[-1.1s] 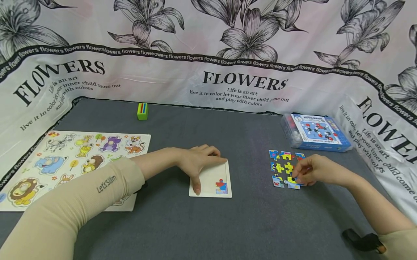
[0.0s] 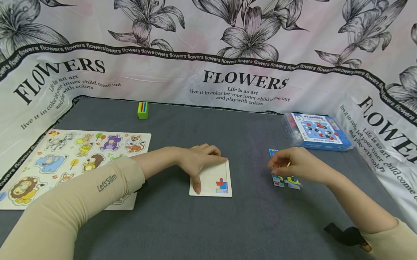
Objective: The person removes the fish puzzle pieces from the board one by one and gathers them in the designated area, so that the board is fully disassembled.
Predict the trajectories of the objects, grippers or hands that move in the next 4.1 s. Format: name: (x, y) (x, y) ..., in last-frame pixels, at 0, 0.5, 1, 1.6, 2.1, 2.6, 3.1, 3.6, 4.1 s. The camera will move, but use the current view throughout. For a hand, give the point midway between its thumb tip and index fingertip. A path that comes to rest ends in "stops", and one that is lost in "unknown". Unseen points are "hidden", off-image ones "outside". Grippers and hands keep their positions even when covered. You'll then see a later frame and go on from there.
red and blue jigsaw piece: (222, 186) (222, 186) (222, 186) (222, 187) (222, 187) (222, 186) (223, 186) (237, 180) (260, 173)
right hand: (273, 171) (246, 176) (230, 181) (225, 186) (225, 186) (226, 185) (226, 181) (239, 177) (263, 170)

